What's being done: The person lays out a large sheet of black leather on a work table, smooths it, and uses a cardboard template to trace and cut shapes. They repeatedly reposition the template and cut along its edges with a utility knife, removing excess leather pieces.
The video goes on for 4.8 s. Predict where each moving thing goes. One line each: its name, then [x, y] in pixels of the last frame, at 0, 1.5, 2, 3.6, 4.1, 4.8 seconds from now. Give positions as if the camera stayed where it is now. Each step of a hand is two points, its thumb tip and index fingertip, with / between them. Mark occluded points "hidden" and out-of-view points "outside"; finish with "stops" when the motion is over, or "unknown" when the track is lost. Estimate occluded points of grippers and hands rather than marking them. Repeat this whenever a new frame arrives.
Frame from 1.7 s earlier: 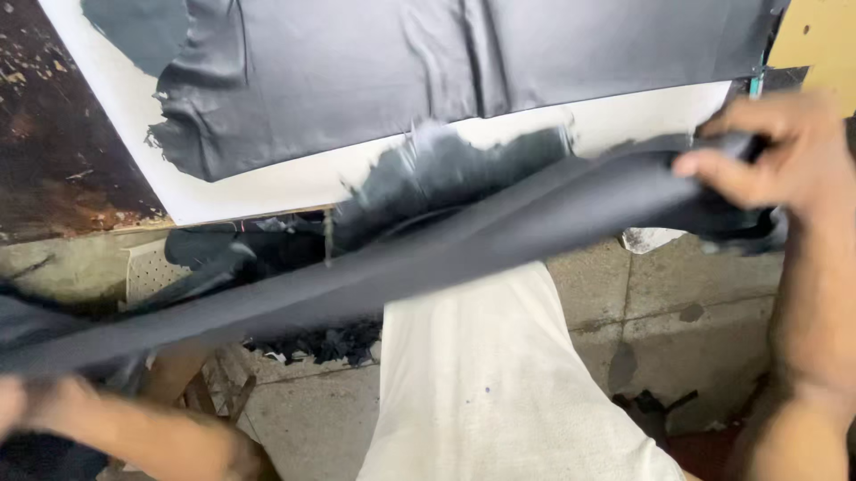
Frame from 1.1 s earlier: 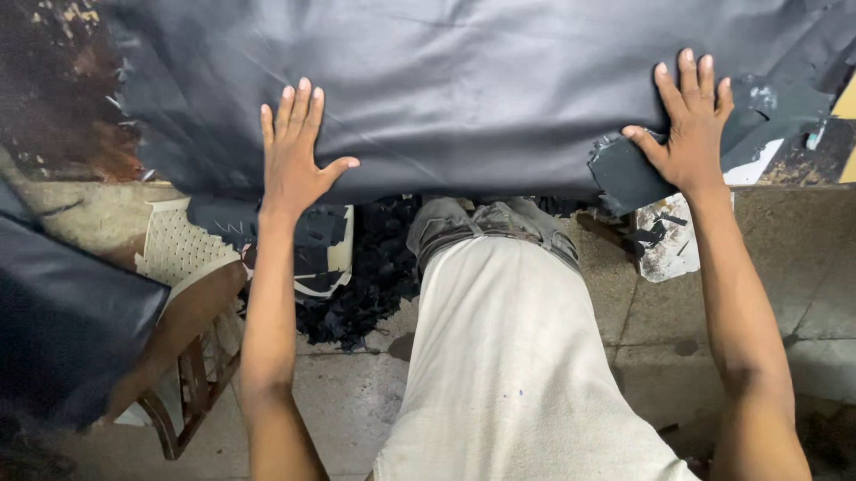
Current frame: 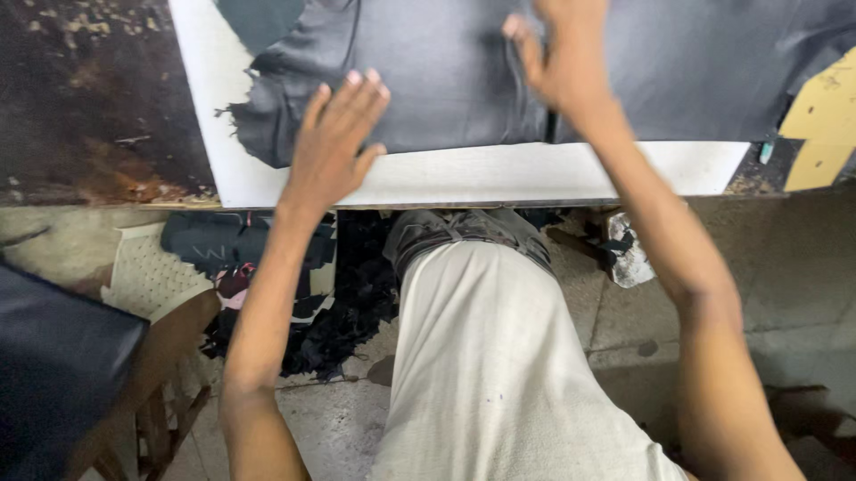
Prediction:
black leather hide with centre fold: [495, 73] [533, 114] [475, 118] [496, 44] hidden hidden
left hand: [386, 149]/[387, 88] [470, 75]/[445, 20] [348, 142]/[316, 112] [295, 48]/[294, 56] outside [404, 96]/[412, 84]
right hand: [509, 43]/outside [641, 82]/[659, 47] [630, 120]/[652, 88] outside unknown

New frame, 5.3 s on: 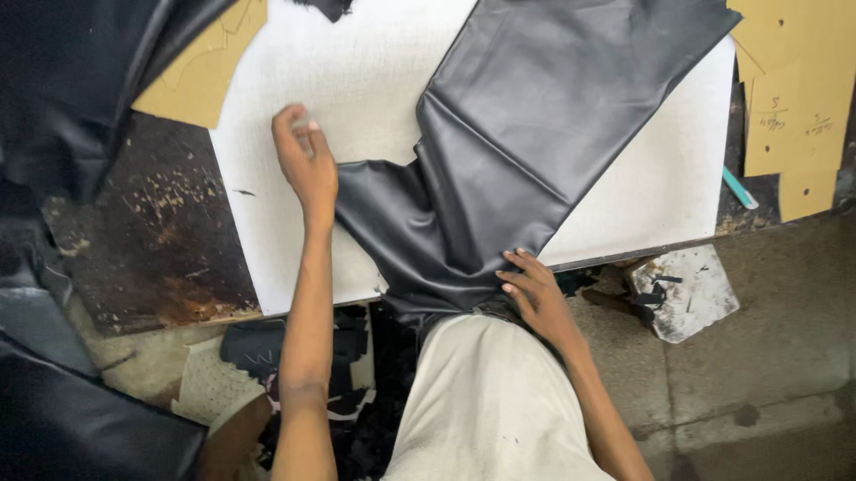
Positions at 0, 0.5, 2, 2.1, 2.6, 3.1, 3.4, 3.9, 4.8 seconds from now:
large black leather sheet: [535, 134] [496, 165] [481, 122] [500, 148] [476, 179] [480, 190] [478, 187] [485, 171] [594, 219]
left hand: [323, 122]/[319, 107] outside [246, 315]/[257, 301] [296, 326]/[313, 301] [396, 279]/[390, 263] [392, 99]/[365, 85] [389, 90]/[360, 76] [451, 144]/[432, 109] [407, 262]/[431, 206]
right hand: [505, 286]/[498, 272] [515, 303]/[511, 283] unknown

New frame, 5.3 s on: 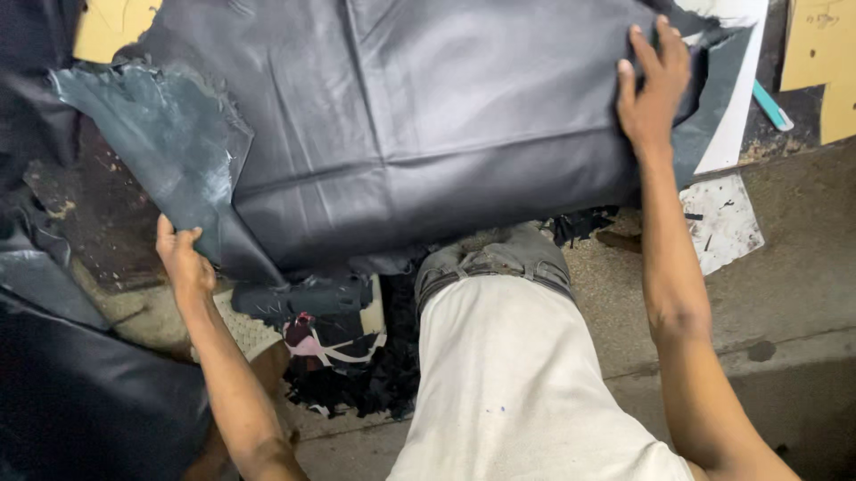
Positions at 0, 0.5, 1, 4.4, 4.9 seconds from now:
large black leather sheet: [388, 127] [398, 125] [385, 121] [447, 138] [447, 138]
left hand: [193, 226]/[164, 191] [204, 169]/[158, 185] [129, 223]/[118, 232] [353, 171]/[313, 164] [351, 157]/[315, 155]
right hand: [621, 63]/[634, 29] [681, 8]/outside unknown

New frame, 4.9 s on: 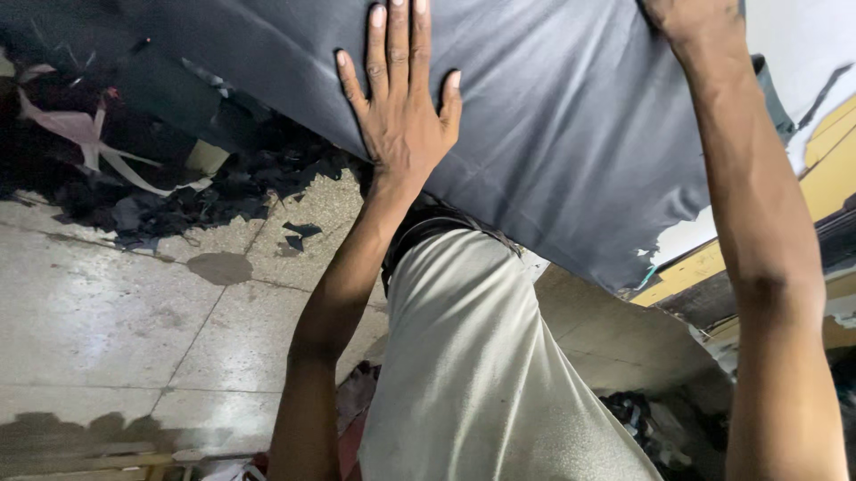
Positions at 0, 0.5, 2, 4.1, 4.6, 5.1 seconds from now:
left hand: [452, 69]/[413, 9] [440, 62]/outside [630, 242]/[627, 215] unknown

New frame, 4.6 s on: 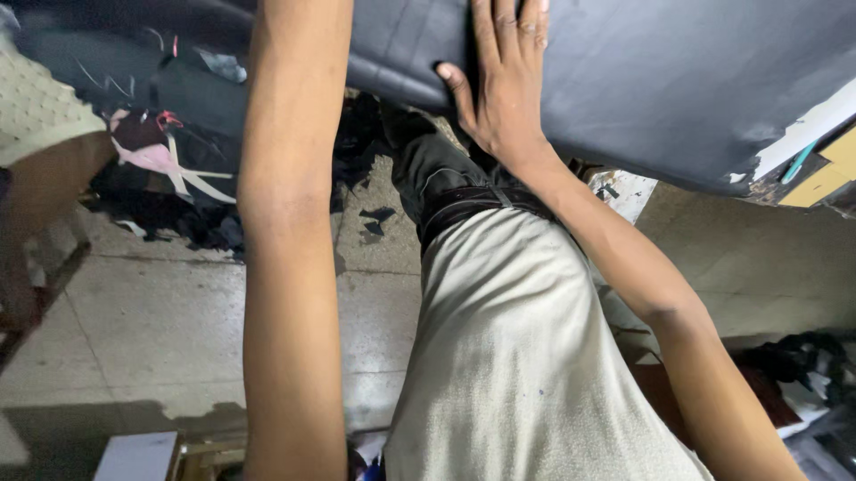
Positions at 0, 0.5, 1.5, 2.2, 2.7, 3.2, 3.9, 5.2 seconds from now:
right hand: [445, 60]/outside [680, 23]/outside unknown

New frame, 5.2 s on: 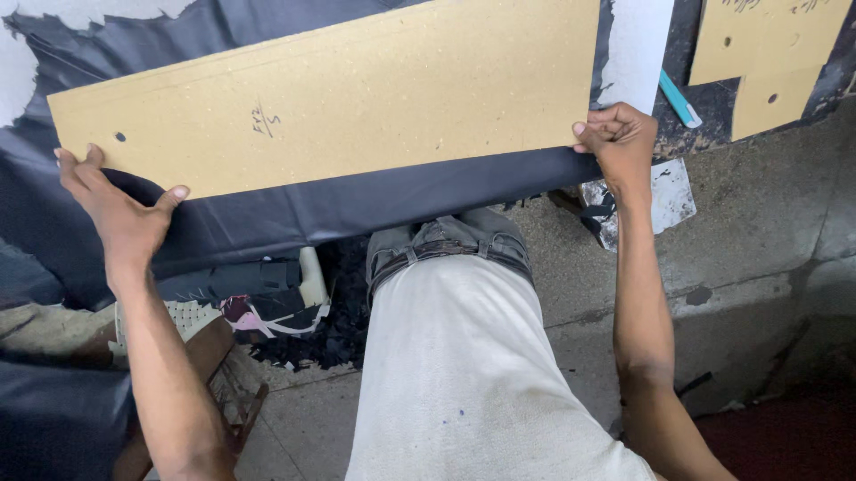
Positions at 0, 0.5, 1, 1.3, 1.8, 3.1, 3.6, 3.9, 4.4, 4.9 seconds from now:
long tan cardboard template: [354, 104] [354, 108] [334, 116] [361, 108] [355, 112] [494, 118] [433, 128] [495, 98] [487, 142] [504, 112]
left hand: [184, 195]/[90, 157] [178, 200]/[62, 163] [165, 196]/[60, 155] [165, 193]/[67, 150] [196, 198]/[170, 185] [495, 270]/[492, 269] [285, 238]/[266, 239] unknown
right hand: [577, 124]/[583, 123] [581, 147]/[584, 147] [510, 270]/[511, 267] [563, 203]/[566, 192] [548, 144]/[564, 119] [549, 138]/[591, 71] [558, 137]/[577, 92] [541, 135]/[546, 97] [560, 139]/[576, 96] [574, 153]/[603, 104]

